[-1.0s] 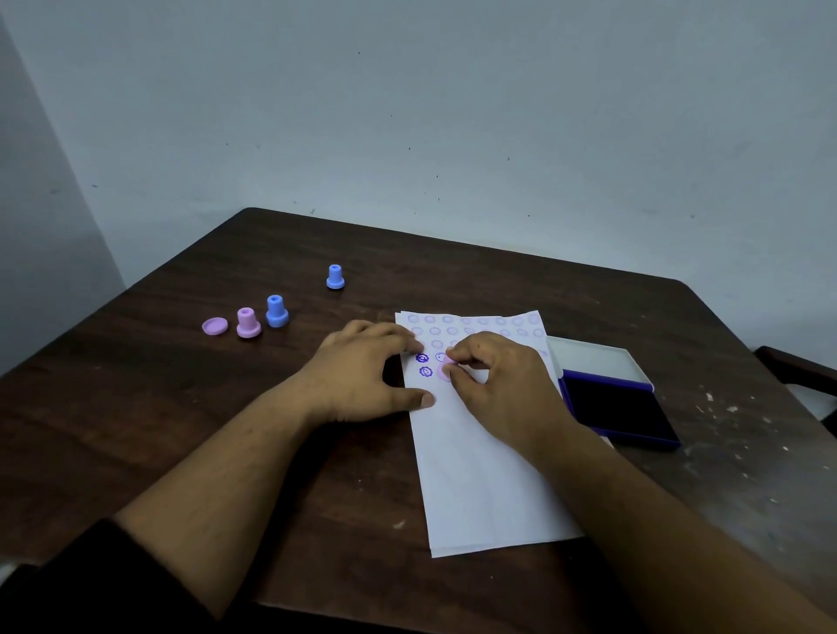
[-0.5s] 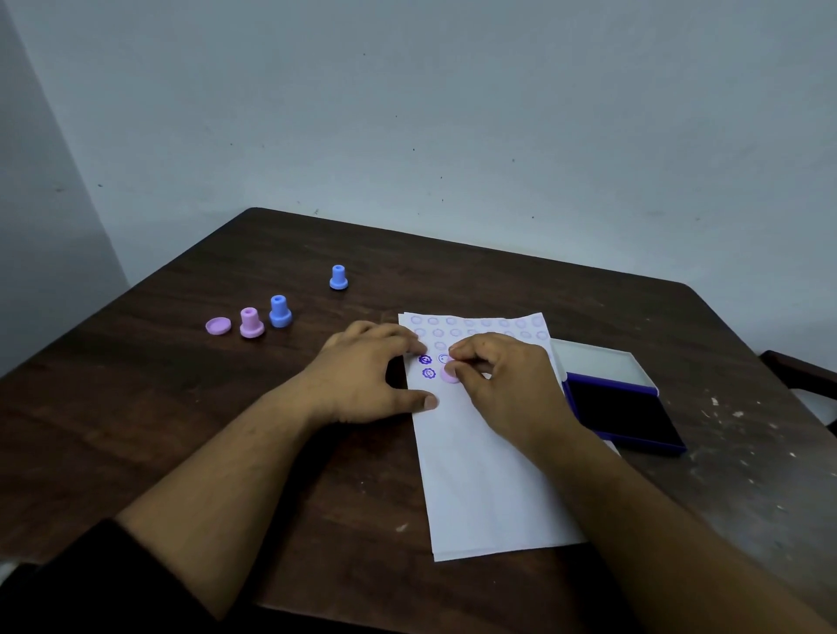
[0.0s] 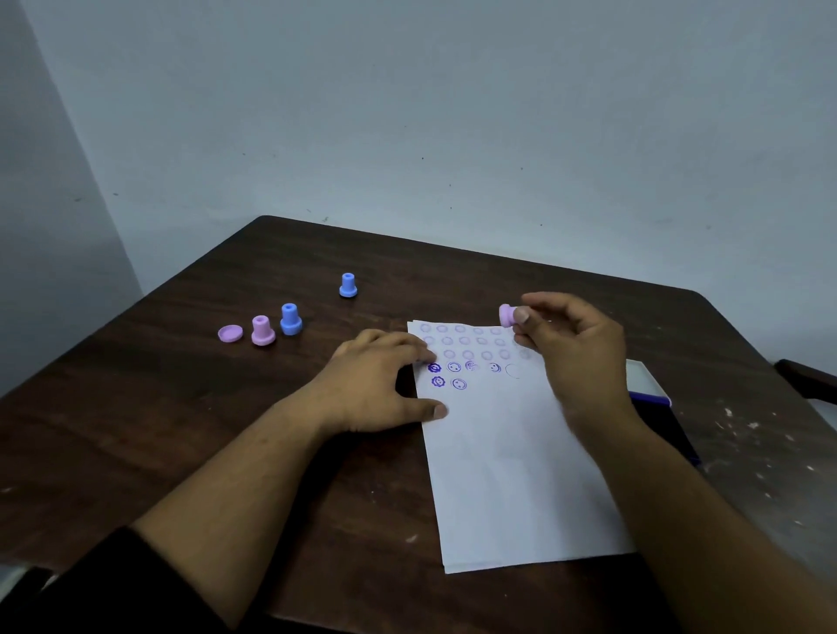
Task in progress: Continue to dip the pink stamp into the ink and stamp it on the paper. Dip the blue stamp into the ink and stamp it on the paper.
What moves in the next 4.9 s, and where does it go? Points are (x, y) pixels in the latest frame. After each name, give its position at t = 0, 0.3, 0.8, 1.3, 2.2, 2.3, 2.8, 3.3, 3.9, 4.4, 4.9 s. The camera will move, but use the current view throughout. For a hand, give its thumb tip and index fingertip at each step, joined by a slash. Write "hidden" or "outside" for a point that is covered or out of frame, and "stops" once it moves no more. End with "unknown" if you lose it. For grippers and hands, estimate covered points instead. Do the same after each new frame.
pink stamp: (511, 315) (427, 289) (324, 311) stops
blue stamp: (348, 285) (348, 285) (348, 285) (348, 285) (615, 334) (646, 364) (611, 404) (606, 405) (607, 405) (565, 362) (482, 376)
left hand: (443, 405)/(437, 352) (444, 405)/(436, 351) (442, 401)/(424, 365) (440, 402)/(430, 347) stops
right hand: (521, 311)/(527, 300) (423, 288)/(439, 283) (330, 308)/(305, 280) (348, 278)/(330, 263) (618, 331)/(616, 318) (651, 361)/(650, 346) (613, 403)/(617, 405) (611, 403)/(611, 400) (612, 402)/(615, 403) (574, 358)/(576, 356) (489, 368)/(487, 366)

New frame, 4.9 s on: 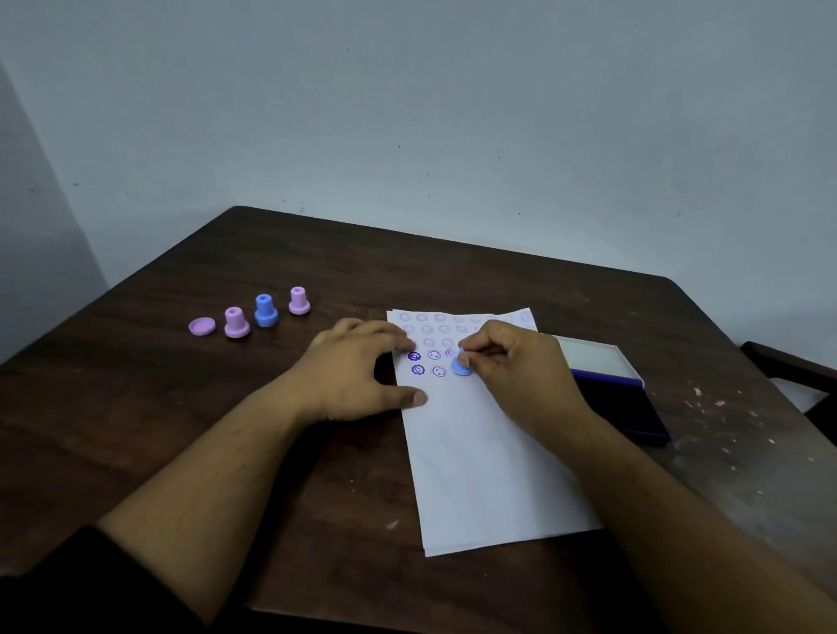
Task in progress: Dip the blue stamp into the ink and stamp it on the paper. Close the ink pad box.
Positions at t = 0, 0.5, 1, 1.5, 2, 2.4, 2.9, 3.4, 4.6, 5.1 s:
blue stamp: (462, 363) (460, 365) (459, 367) (459, 366) (475, 295) (394, 229) (314, 290) (312, 294) (335, 294) (335, 294)
ink pad box with hinged lid: (611, 391) (611, 391) (611, 391) (611, 391) (611, 391) (611, 391) (611, 391) (611, 391) (621, 390) (635, 386)
right hand: (469, 356)/(466, 354) (465, 356)/(460, 357) (462, 360)/(462, 357) (460, 359)/(461, 355) (487, 291)/(486, 287) (407, 226)/(404, 205) (332, 285)/(316, 265) (331, 293)/(315, 272) (607, 343)/(600, 340) (625, 326)/(619, 330)

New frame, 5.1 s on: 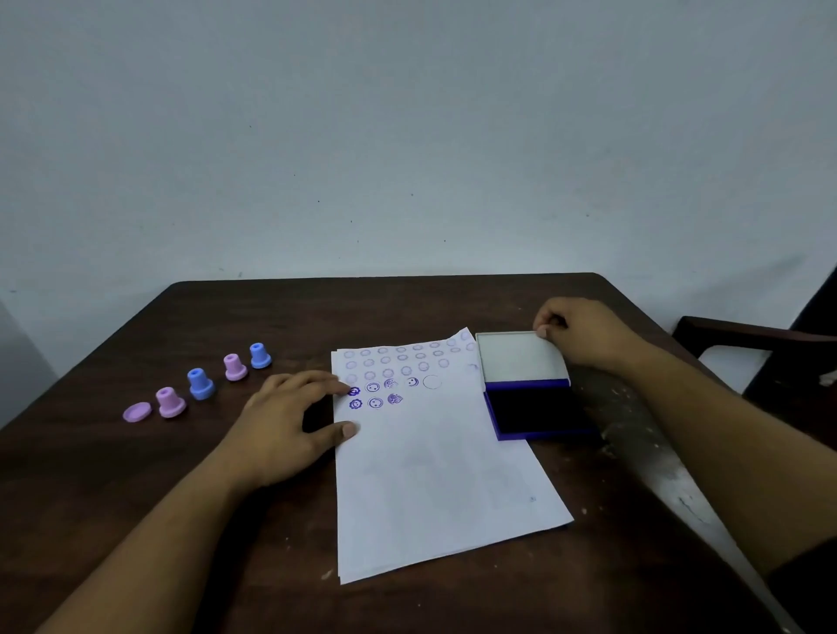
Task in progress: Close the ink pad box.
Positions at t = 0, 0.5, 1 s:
ink pad box with hinged lid: (534, 391) (541, 410) (537, 412)
right hand: (545, 330)/(538, 335) (597, 401)/(576, 391) (589, 444)/(571, 429)

